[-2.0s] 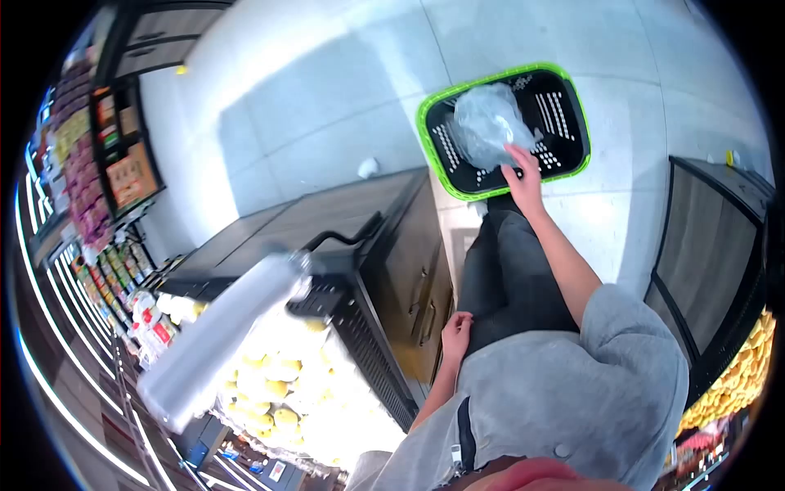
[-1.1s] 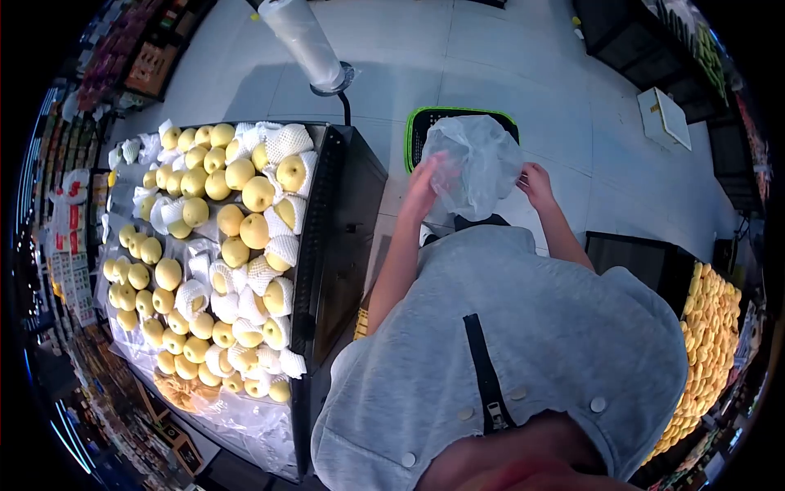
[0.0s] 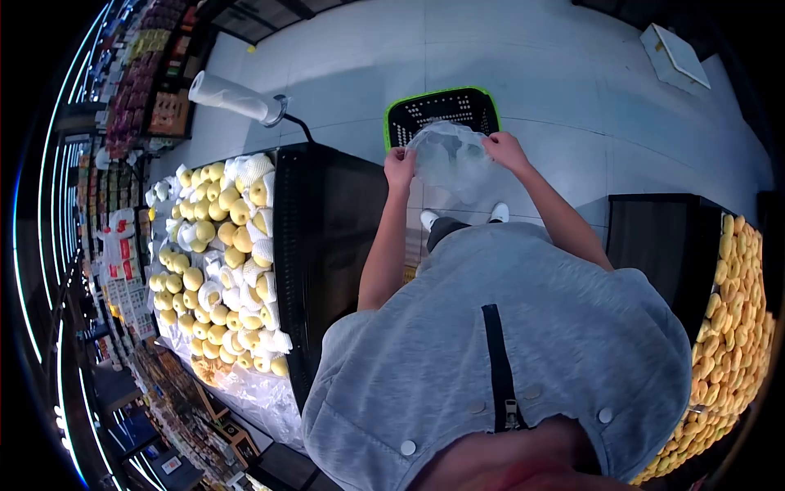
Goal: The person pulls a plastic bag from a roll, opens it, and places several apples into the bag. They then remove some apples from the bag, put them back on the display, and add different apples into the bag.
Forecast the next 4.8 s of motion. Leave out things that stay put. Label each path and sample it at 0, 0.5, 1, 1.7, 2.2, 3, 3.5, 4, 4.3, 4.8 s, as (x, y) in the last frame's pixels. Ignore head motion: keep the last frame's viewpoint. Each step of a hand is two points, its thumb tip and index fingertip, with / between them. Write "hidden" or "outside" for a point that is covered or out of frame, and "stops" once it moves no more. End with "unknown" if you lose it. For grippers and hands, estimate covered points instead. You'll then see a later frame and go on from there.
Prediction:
crumpled clear plastic bag: (450, 160) (448, 136) (329, 382) (277, 420) (269, 419) stops
smooth clear produce bag: hidden hidden hidden hidden hidden (205, 148) (183, 170) (151, 157) (151, 157) (161, 157)
left hand: (412, 148)/(408, 150) (468, 172)/(440, 145) (333, 396)/(333, 398) (278, 412)/(282, 420) (272, 417)/(272, 421) (243, 174)/(222, 171) (201, 232)/(203, 229) (171, 254)/(167, 256) (202, 143)/(187, 139) (189, 152)/(193, 162)
right hand: (481, 139)/(488, 149) (450, 154)/(451, 160) (372, 245)/(374, 244) (393, 204)/(398, 204) (361, 174)/(365, 174) (216, 177)/(224, 177) (189, 94)/(184, 73) (193, 94)/(192, 76) (193, 93)/(192, 75) (195, 115)/(188, 111)

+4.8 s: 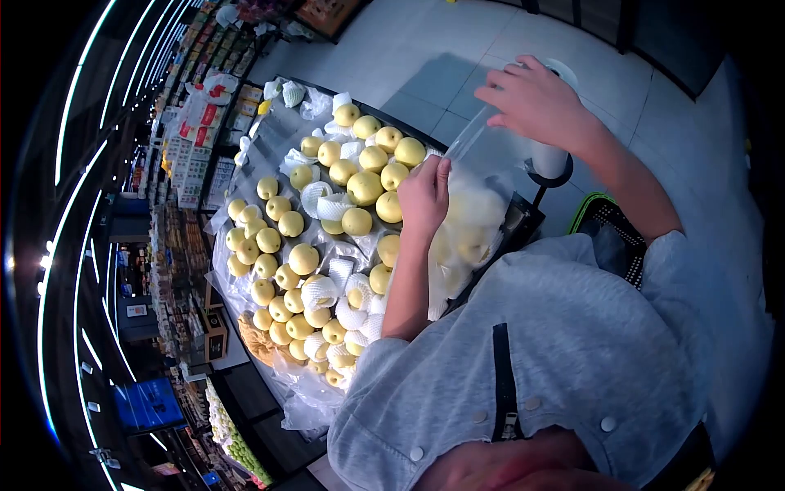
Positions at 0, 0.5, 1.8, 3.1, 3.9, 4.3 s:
smooth clear produce bag: (470, 215) (446, 223) (370, 225) (424, 201) (439, 186) (414, 190)
left hand: (448, 161)/(440, 177) (415, 195)/(417, 212) (332, 294)/(330, 289) (409, 233)/(405, 242) (396, 241)/(392, 248) (364, 231)/(356, 235)
right hand: (501, 115)/(493, 97) (511, 87)/(516, 87) (417, 122)/(415, 124) (427, 212)/(434, 210) (461, 142)/(469, 140) (438, 159)/(445, 157)

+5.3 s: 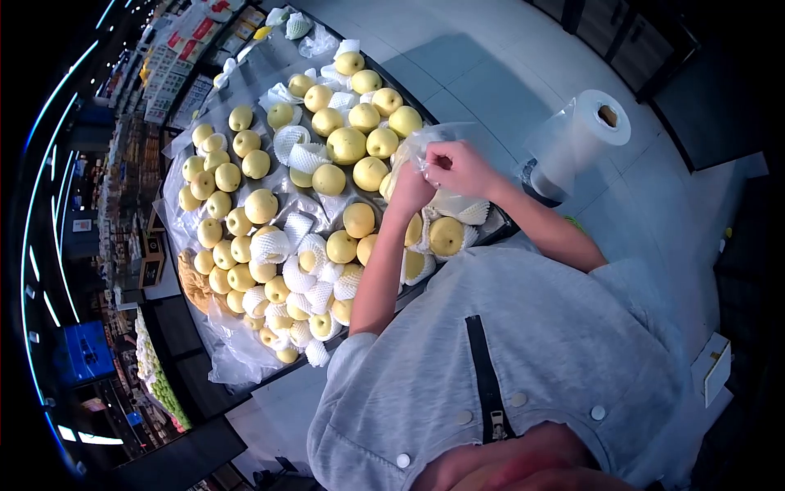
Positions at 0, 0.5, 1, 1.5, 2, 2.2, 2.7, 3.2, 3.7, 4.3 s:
smooth clear produce bag: (435, 172) (408, 117) (432, 135) (401, 163) (368, 124) (351, 135) (309, 147) (226, 225) (153, 291) (175, 323)
left hand: (440, 173)/(438, 162) (423, 135)/(399, 108) (484, 139)/(474, 106) (411, 123)/(410, 118) (359, 83)/(321, 78) (369, 77)/(321, 69) (315, 115)/(259, 103) (241, 219)/(195, 212) (128, 273)/(120, 252) (149, 304)/(141, 300)
right hand: (430, 172)/(436, 171) (471, 125)/(478, 132) (442, 191)/(451, 194) (439, 248)/(449, 240) (477, 144)/(482, 144) (416, 236)/(410, 219) (375, 193)/(359, 164) (226, 205)/(218, 165) (133, 315)/(99, 264) (118, 342)/(92, 237)

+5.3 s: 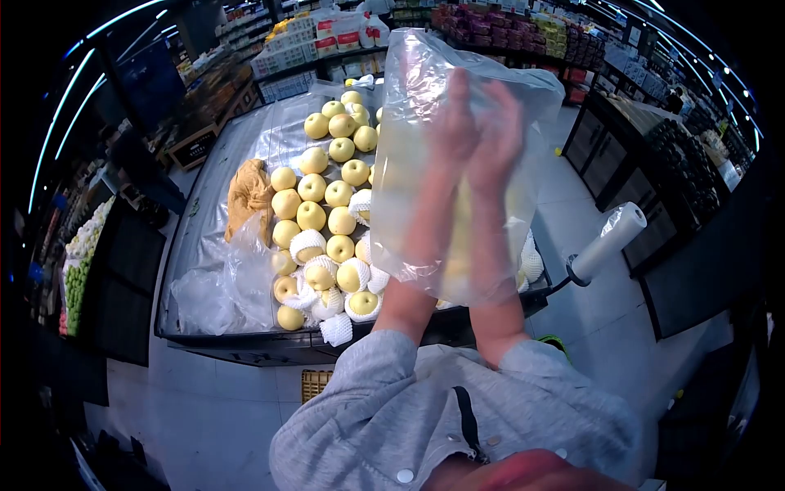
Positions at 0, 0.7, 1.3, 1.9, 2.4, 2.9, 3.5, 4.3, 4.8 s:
smooth clear produce bag: (456, 166) (450, 153) (440, 155) (437, 170) (439, 273) (476, 340) (573, 290) (497, 257) (499, 256)
left hand: (464, 75)/(402, 44) (387, 62)/(357, 31) (395, 40)/(365, 14) (414, 113)/(394, 96) (439, 270)/(427, 250) (466, 384)/(467, 358) (562, 262)/(599, 206) (492, 309)/(475, 263) (503, 288)/(485, 253)
right hand: (479, 111)/(494, 87) (518, 66)/(571, 60) (494, 56)/(565, 43) (461, 111)/(490, 97) (437, 261)/(448, 232) (502, 370)/(496, 348) (624, 233)/(664, 211) (515, 294)/(516, 258) (516, 281)/(520, 248)

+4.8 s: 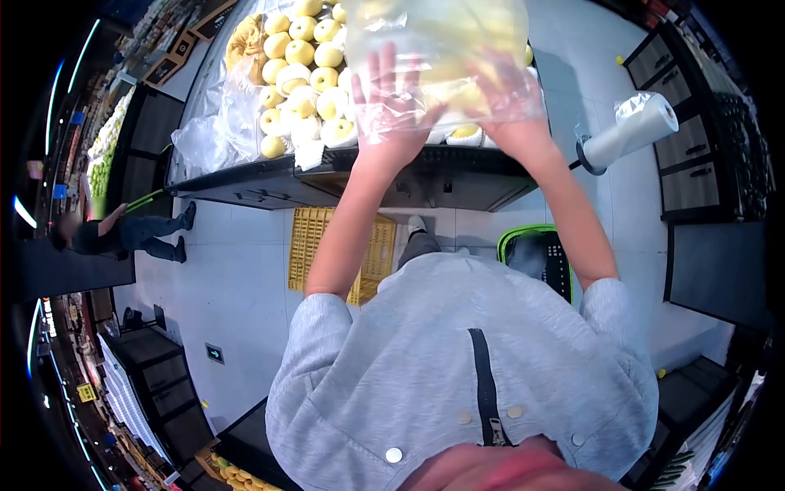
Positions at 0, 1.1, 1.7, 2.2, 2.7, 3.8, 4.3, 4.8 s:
smooth clear produce bag: (442, 68) (272, 112) (315, 46) (336, 56) (324, 57) (310, 72) (324, 67) (298, 63)
yellow apple in white foam net: (376, 130) (376, 130) (376, 130) (376, 130) (373, 130) (387, 84) (444, 23) (370, 53)
left hand: (444, 105)/(415, 58) (276, 79)/(280, 73) (336, 13)/(328, 5) (350, 53)/(344, 63) (324, 51)/(321, 62) (316, 59)/(314, 69) (326, 60)/(323, 70) (339, 51)/(334, 53)
right hand: (473, 107)/(472, 64) (326, 96)/(337, 99) (347, 57)/(348, 59) (409, 49)/(410, 44) (376, 126)/(361, 122) (385, 83)/(392, 55) (467, 7)/(421, 4) (361, 47)/(358, 30)

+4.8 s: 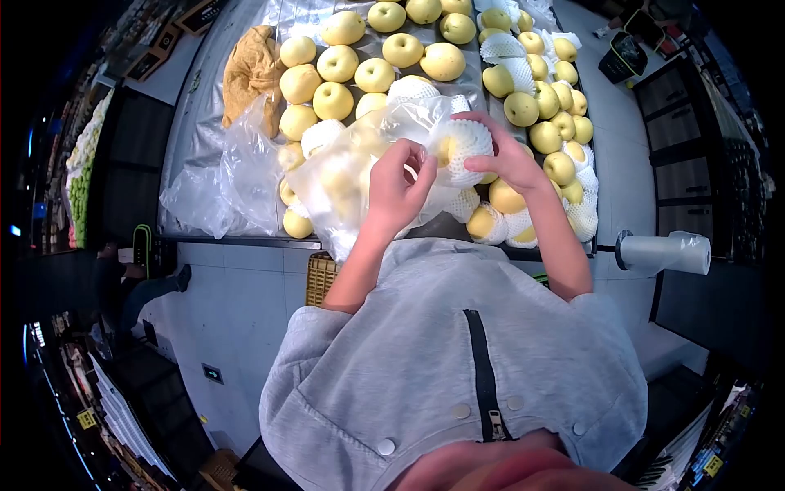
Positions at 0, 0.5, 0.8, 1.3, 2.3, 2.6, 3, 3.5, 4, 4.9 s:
smooth clear produce bag: (368, 166) (344, 185) (356, 184) (415, 169) (475, 209) (455, 195) (395, 127) (316, 92) (363, 145) (327, 175)
yellow apple in white foam net: (460, 152) (339, 171) (302, 156) (344, 170) (473, 240) (458, 223) (430, 121) (349, 122) (333, 148) (311, 189)
left hand: (435, 162)/(425, 162) (482, 220)/(470, 212) (495, 229)/(485, 226) (483, 202)/(480, 211) (469, 149)/(468, 165) (405, 126)/(412, 136) (256, 92)/(280, 99) (233, 15)/(243, 24) (368, 132)/(370, 139) (364, 148)/(367, 162)
right hand: (466, 165)/(456, 122) (344, 156)/(325, 148) (297, 181)/(296, 139) (384, 200)/(367, 182) (539, 156)/(535, 154) (530, 161)/(526, 159) (528, 161)/(524, 158) (533, 162)/(530, 157) (533, 130)/(541, 113) (512, 141)/(525, 113)

